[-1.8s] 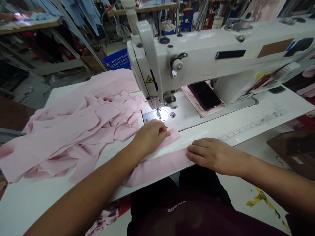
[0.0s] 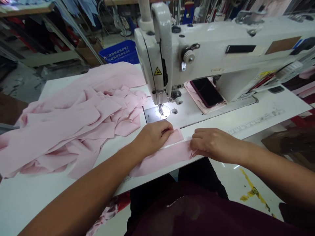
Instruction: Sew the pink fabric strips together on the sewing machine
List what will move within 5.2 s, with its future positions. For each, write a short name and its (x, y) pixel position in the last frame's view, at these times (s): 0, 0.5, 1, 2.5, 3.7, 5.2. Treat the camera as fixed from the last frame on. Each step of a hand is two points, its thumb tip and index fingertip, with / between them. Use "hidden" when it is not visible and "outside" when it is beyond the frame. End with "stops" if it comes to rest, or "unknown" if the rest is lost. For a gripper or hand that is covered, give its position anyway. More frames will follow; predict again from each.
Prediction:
pink fabric strip: (160, 157) (161, 155) (158, 148) (153, 141) (146, 142) (148, 132)
left hand: (169, 131)/(171, 134) (169, 130)/(171, 133) (171, 124)/(170, 125) unknown
right hand: (191, 147)/(198, 153) (199, 141)/(199, 146) (176, 128)/(170, 121) (176, 128)/(175, 115) (168, 121)/(165, 116) (166, 122)/(162, 120)

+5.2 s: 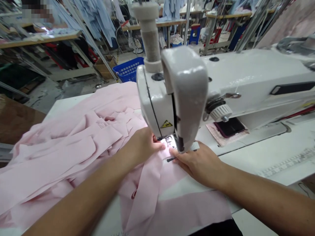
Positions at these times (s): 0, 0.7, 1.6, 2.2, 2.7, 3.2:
pink fabric strip: (152, 174) (148, 195) (148, 181) (145, 180) (144, 179) outside
pink fabric strip: (187, 211) (187, 211) (187, 211) (187, 211) (187, 211) (170, 211)
left hand: (163, 145)/(154, 145) (166, 160)/(170, 158) (163, 153)/(170, 150) (160, 145)/(162, 147) (140, 150)/(147, 151) (64, 171)/(79, 157)
right hand: (175, 158)/(170, 153) (181, 157)/(175, 156) (175, 156)/(175, 153) (176, 152)/(176, 150) (180, 159)/(178, 158) (229, 235)/(210, 223)

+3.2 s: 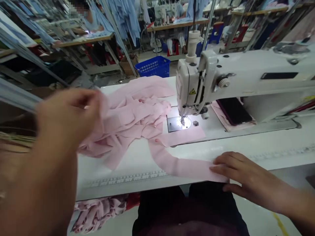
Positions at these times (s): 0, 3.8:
pink fabric strip: (180, 167) (161, 165)
left hand: (128, 117)/(131, 113) (180, 140)/(181, 142)
right hand: (222, 179)/(210, 171) (182, 142)/(181, 131)

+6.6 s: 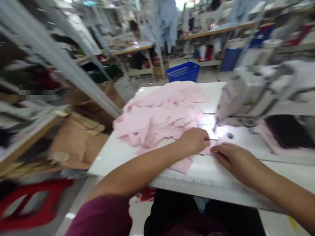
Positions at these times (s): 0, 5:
left hand: (221, 147)/(222, 153) (185, 150)/(189, 147)
right hand: (220, 152)/(220, 156) (194, 156)/(195, 145)

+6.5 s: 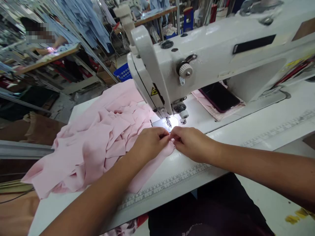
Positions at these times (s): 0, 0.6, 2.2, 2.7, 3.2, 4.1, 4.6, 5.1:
pink fabric strip: (153, 165) (151, 162) (155, 155) (146, 157) (142, 157) (138, 163) (141, 160) (141, 160)
left hand: (167, 137)/(169, 141) (164, 133)/(163, 138) (160, 139)/(167, 142) unknown
right hand: (177, 142)/(173, 143) (175, 146)/(173, 145) (176, 153)/(171, 140) (172, 142)/(170, 131) (172, 139)/(169, 129) (175, 139)/(172, 133) (174, 135)/(173, 130) (175, 133)/(172, 129)

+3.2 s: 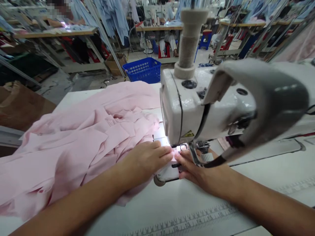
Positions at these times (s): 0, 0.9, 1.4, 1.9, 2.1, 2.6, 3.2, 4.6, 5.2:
pink fabric strip: (135, 190) (130, 203) (133, 191) (133, 192) (140, 192) outside (46, 228) hidden hidden
pile of pink fabric strips: (86, 141) (86, 141) (86, 141) (86, 141) (86, 141) (86, 141) (86, 141) (95, 145) (87, 146)
right hand: (177, 172)/(175, 155) (183, 175)/(178, 161) (180, 165)/(179, 156) (182, 164)/(179, 156) (186, 166)/(181, 158) (182, 192)/(180, 177) outside/(75, 232) (71, 179)/(81, 149) (70, 176)/(82, 145)

